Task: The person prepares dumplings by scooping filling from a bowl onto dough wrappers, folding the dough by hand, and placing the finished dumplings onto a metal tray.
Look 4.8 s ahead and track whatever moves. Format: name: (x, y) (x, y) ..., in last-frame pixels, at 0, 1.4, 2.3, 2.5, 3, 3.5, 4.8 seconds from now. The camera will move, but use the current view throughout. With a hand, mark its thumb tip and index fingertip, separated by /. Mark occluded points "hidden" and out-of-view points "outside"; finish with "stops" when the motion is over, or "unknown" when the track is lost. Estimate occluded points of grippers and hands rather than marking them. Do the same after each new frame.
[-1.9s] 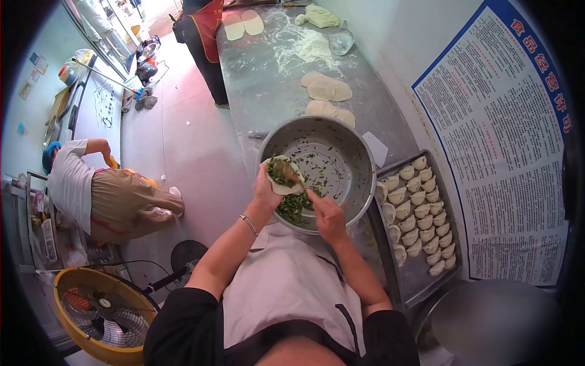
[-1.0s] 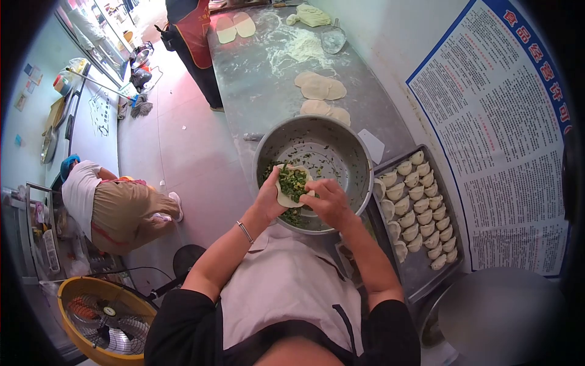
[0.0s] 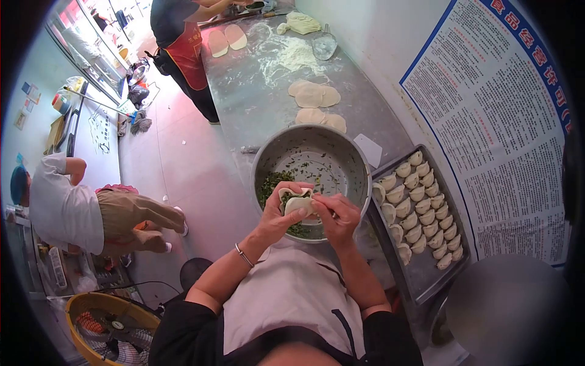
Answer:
dumpling wrapper with green filling: (298, 202) (297, 207) (303, 209) (314, 211) (326, 220) (361, 237) (424, 256)
left hand: (305, 211)/(301, 191) (306, 215)/(309, 183) (295, 188)/(321, 193) (310, 196)/(330, 198) (339, 205)/(341, 207) (383, 226)/(384, 225) (295, 114)/(298, 110)
right hand: (314, 203)/(319, 191) (311, 207)/(308, 195) (317, 210)/(321, 186) (333, 208)/(327, 196) (347, 212)/(346, 211) (381, 238)/(386, 231) (378, 229)/(383, 219)

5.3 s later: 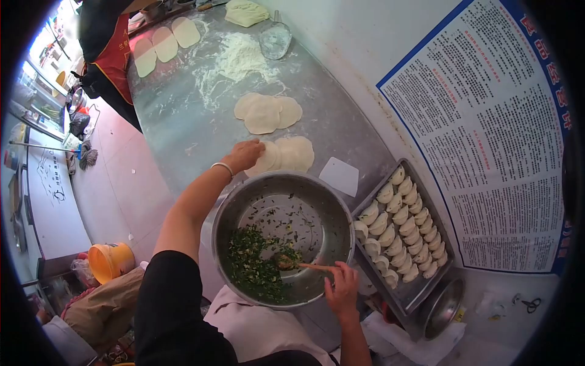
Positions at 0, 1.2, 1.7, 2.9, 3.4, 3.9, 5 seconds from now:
wooden spoon: (304, 265) (278, 254) (266, 272) (273, 284) (276, 286) (286, 293) (308, 291)
dumpling wrapper with green filling: (262, 156) (178, 273) (209, 296) (221, 281) (256, 270) (252, 277) (285, 321)
left hand: (256, 157)/(262, 151) (170, 273)/(175, 256) (194, 292)/(200, 281) (198, 273)/(211, 259) (229, 260)/(251, 248) (230, 262)/(249, 257) (297, 316)/(287, 295)
right hand: (328, 281)/(331, 269) (313, 256)/(302, 245) (278, 267)/(271, 259) (288, 285)/(280, 277) (303, 294)/(293, 286) (319, 299)/(303, 295) (290, 318)/(290, 311)

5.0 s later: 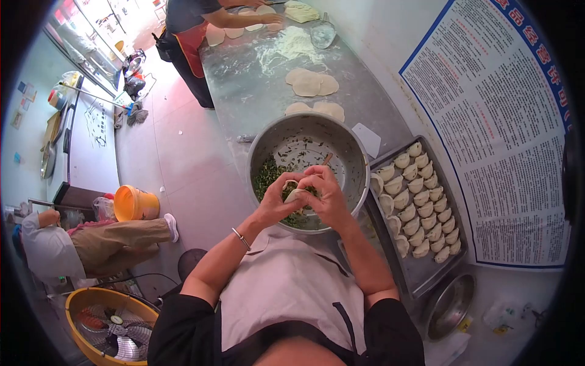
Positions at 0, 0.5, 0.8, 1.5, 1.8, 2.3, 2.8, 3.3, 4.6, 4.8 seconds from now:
dumpling wrapper with green filling: (295, 193) (298, 187) (293, 191) (293, 197) (297, 193) (304, 196) (305, 199) (308, 190) (431, 259) (430, 261)
left hand: (307, 202)/(302, 180) (302, 195)/(296, 176) (297, 195)/(295, 178) (301, 198)/(303, 189) (307, 198)/(307, 166) (303, 192)/(313, 172) (305, 193)/(313, 175) (294, 174)/(314, 172) (370, 197)/(372, 179) (351, 176)/(352, 161)
right hand: (300, 195)/(302, 186) (312, 193)/(317, 179) (312, 193)/(315, 183) (304, 200)/(305, 186) (307, 196)/(304, 184) (313, 192)/(310, 184) (310, 194)/(310, 182) (313, 191)/(309, 176) (431, 257)/(436, 258) (430, 258)/(436, 262)

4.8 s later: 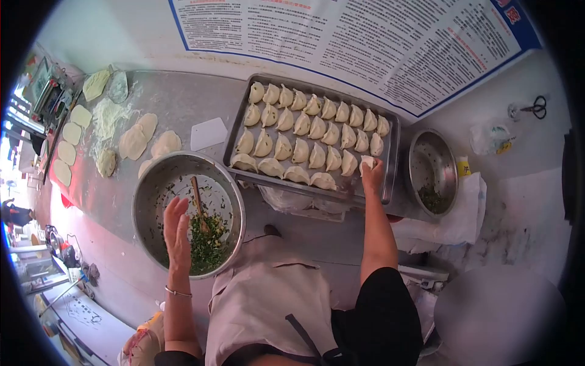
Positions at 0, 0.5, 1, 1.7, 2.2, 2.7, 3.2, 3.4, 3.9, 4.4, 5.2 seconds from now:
wooden spoon: (199, 205) (199, 205) (191, 206) (199, 226) (162, 206) (188, 230) (176, 264) (162, 258) (165, 227) (166, 274) (142, 284)
dumpling wrapper with green filling: hidden (144, 176) (144, 176) (143, 184) (106, 232) (154, 290) (158, 284) (160, 263) (156, 261) (147, 275) (162, 251)
left hand: (184, 215)/(178, 198) (119, 188)/(116, 181) (146, 176)/(146, 163) (144, 188)/(141, 184) (106, 239)/(103, 225) (152, 295)/(148, 284) (148, 289)/(149, 278) (148, 268)/(151, 256) (144, 265)/(147, 249) (137, 284)/(137, 266) (150, 253)/(152, 243)
right hand: (364, 162)/(375, 158) (287, 172)/(283, 163) (197, 203)/(188, 203) (209, 214)/(208, 211) (189, 206)/(176, 204) (220, 220)/(207, 218) (197, 250)/(193, 249) (194, 245)/(185, 239) (201, 216)/(191, 212) (197, 249)/(192, 249) (201, 246)/(181, 246)

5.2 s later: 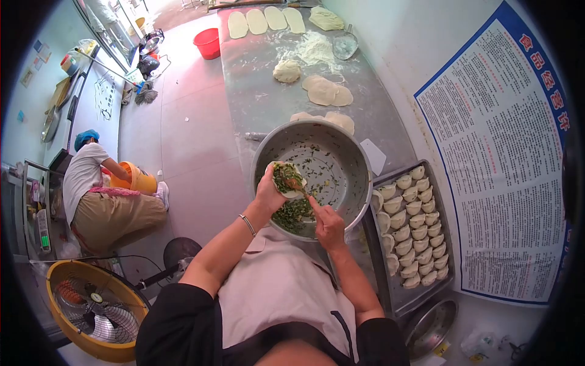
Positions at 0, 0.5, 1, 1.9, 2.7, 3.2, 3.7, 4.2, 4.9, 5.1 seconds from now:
wooden spoon: (303, 191) (308, 214) (326, 176) stops
dumpling wrapper with green filling: (287, 178) (280, 184) (287, 192) (291, 191) (293, 195) (295, 197) (295, 201) (297, 206) stops
left hand: (271, 165)/(286, 165) (264, 167)/(280, 168) (272, 171)/(288, 177) (296, 202)/(290, 178) (301, 205)/(300, 186) (302, 204)/(303, 183) (304, 208)/(304, 191) (304, 220)/(312, 188) (303, 217)/(314, 178) (289, 183)/(316, 183)
right hand: (319, 213)/(312, 197) (323, 220)/(316, 209) (295, 210)/(296, 204) (310, 204)/(316, 181) (308, 206)/(312, 190) (310, 203)/(313, 194) (306, 204)/(308, 192) (308, 206)/(309, 197) (313, 205)/(314, 197) (309, 203)/(309, 197)

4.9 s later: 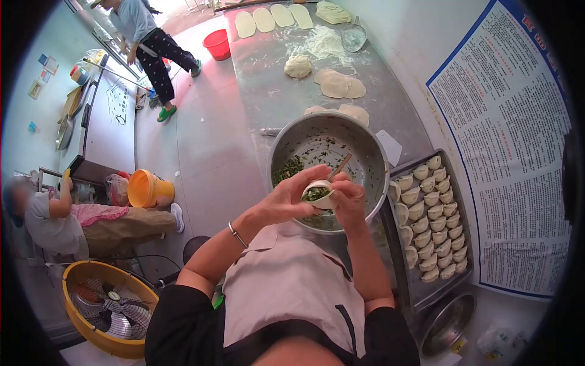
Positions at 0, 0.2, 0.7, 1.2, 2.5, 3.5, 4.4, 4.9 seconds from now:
dumpling wrapper with green filling: (318, 195) (316, 195) (316, 198) (316, 196) (333, 195) (438, 288) (440, 280) (440, 280)
left hand: (318, 206)/(328, 167) (303, 173)/(330, 173) (318, 188)/(331, 180) (316, 187)/(321, 171) (333, 180)/(337, 183) (369, 198)/(367, 184) (309, 100)/(309, 95) (313, 115)/(310, 110)
right hand: (328, 195)/(329, 187) (324, 194)/(324, 187) (323, 193)/(322, 187) (319, 188)/(318, 183) (342, 188)/(341, 187) (441, 285)/(441, 291) (414, 215)/(418, 206) (343, 171)/(338, 165)

